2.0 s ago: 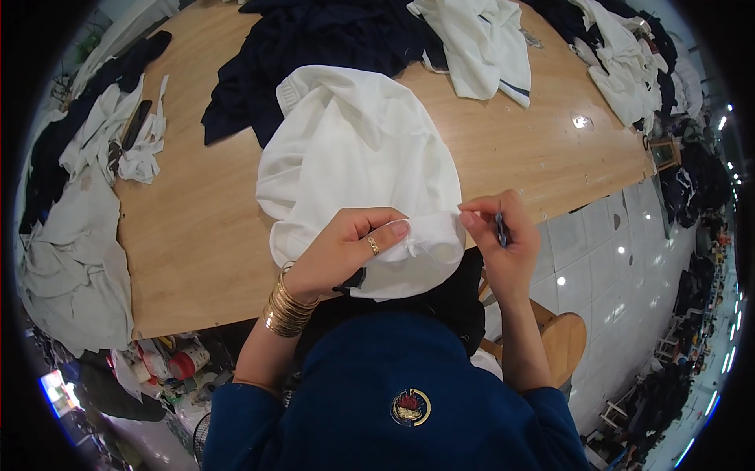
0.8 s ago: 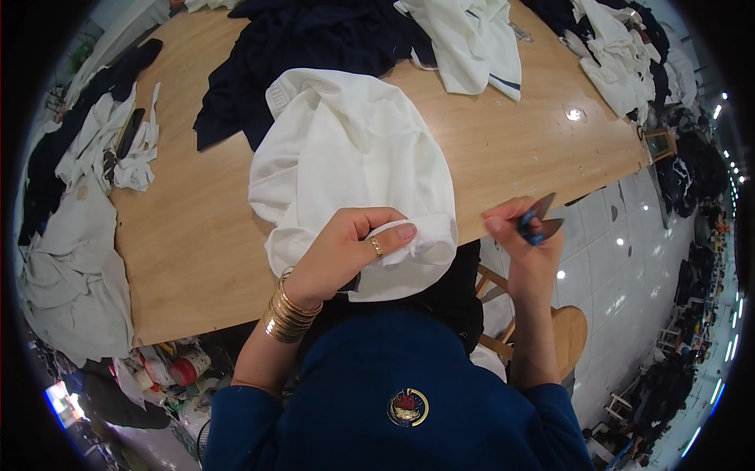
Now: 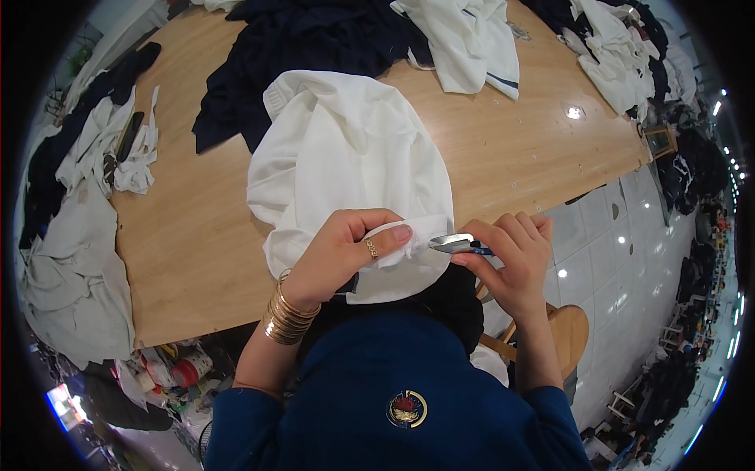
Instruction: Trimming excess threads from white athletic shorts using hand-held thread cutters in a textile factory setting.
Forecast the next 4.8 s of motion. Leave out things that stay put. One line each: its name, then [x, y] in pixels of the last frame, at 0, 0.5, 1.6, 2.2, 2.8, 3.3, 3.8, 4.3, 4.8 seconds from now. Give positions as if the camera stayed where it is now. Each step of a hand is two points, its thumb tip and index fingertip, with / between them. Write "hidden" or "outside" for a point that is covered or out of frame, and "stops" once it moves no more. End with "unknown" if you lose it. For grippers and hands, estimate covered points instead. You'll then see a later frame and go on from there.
blue-handled thread snips: [461, 245] [461, 245] [462, 243] [463, 238] [552, 240] [479, 214] [530, 158] [416, 236] [425, 262]
right hand: [454, 260]/[473, 232] [452, 259]/[471, 234] [456, 258]/[476, 233] [453, 250]/[472, 226] [491, 239]/[496, 226] [447, 216]/[451, 202] [491, 162]/[497, 148] [383, 255]/[382, 242] [412, 255]/[396, 229]

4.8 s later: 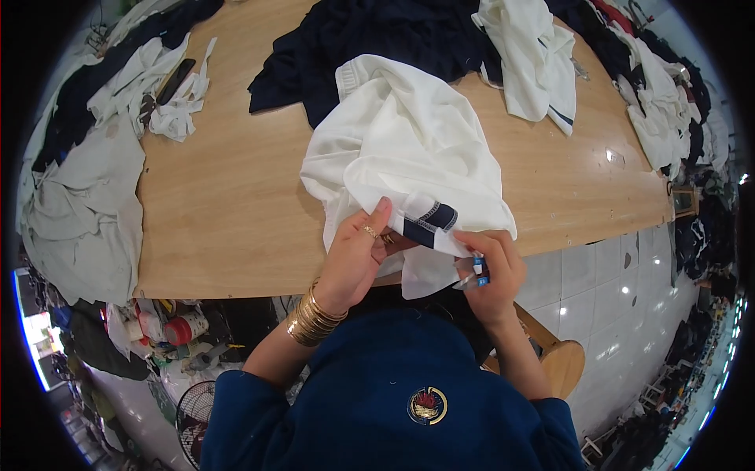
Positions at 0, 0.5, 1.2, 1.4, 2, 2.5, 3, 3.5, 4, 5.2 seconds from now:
white athletic shorts: [407, 167] [408, 171] [409, 169] [409, 169] [410, 170] [410, 171] [406, 176] [405, 174] [382, 169] [377, 164]
blue-handled thread snips: [474, 271] [514, 270] [518, 261] [501, 262] [478, 252] [478, 253] [559, 242] [523, 214] [522, 237] [510, 239]
left hand: [382, 198]/[410, 203] [378, 198]/[412, 207] [408, 225]/[418, 218] [415, 233]/[422, 225] [432, 242]/[437, 235] [436, 244]/[442, 236] [312, 220]/[321, 215] [302, 211]/[316, 192] [231, 170]/[219, 149] [414, 232]/[420, 214]
right hand: [460, 262]/[456, 234] [502, 257]/[507, 237] [500, 256]/[504, 238] [494, 270]/[494, 249] [463, 261]/[485, 240] [463, 259]/[486, 242] [543, 231]/[553, 231] [496, 214]/[501, 200] [501, 240]/[506, 227] [491, 237]/[496, 214]

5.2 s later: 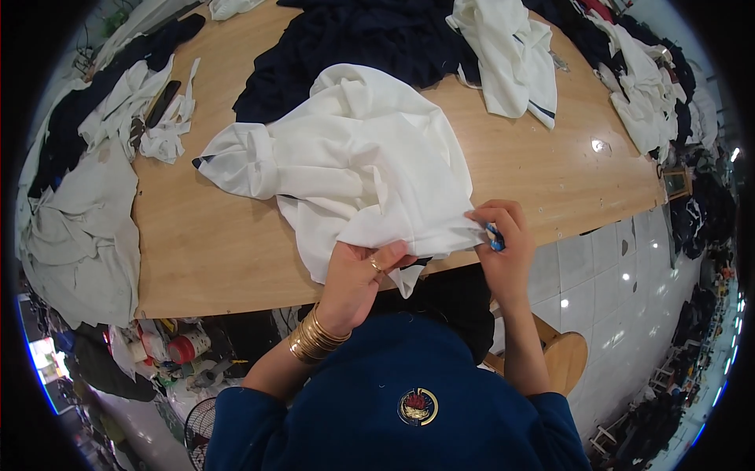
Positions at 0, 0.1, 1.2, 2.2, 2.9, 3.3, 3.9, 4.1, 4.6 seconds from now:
blue-handled thread snips: [494, 237] [503, 234] [470, 249] [470, 256] stops
left hand: [397, 238]/[403, 220] [403, 244]/[401, 220] [423, 250]/[418, 223] [424, 253]/[420, 228] [424, 252]/[420, 229] stops
right hand: [475, 236]/[478, 213] [474, 245]/[480, 211] [460, 258]/[476, 218] [458, 264]/[475, 245] [460, 264]/[477, 247] [459, 266]/[475, 250] [451, 267]/[464, 252] [452, 268]/[467, 251] [458, 263]/[473, 250]

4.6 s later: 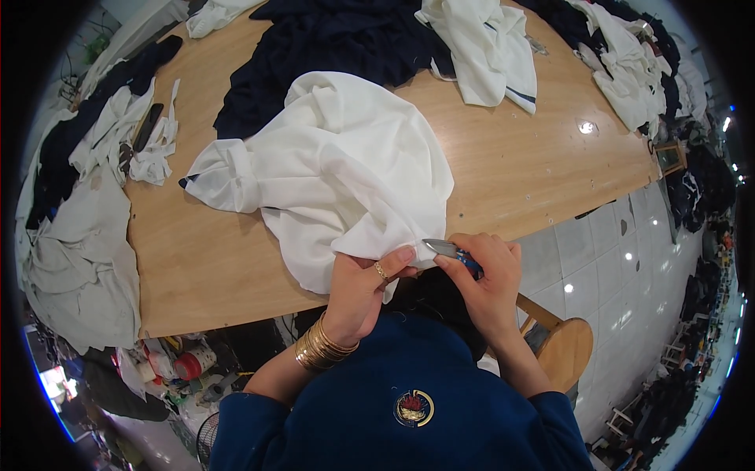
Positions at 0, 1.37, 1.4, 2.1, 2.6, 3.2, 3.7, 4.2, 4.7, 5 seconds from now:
white athletic shorts: [344, 181] [343, 182] [343, 182] [342, 179] [327, 182] stops
blue-handled thread snips: [454, 253] [454, 259] [454, 260] [465, 230] [430, 214] [465, 232] [449, 244] [440, 253] stops
left hand: [406, 250]/[402, 225] [411, 254]/[403, 226] [410, 253]/[403, 226] [383, 257]/[381, 219] [360, 245]/[369, 222] [373, 238]/[383, 241] [385, 243]/[388, 232] [385, 245]/[388, 240] stops
right hand: [439, 260]/[453, 244] [446, 268]/[463, 249] [445, 272]/[461, 253] [434, 239]/[436, 240] [402, 236]/[414, 241] [424, 223]/[428, 215] [416, 245]/[419, 230] [424, 274]/[441, 246] stops

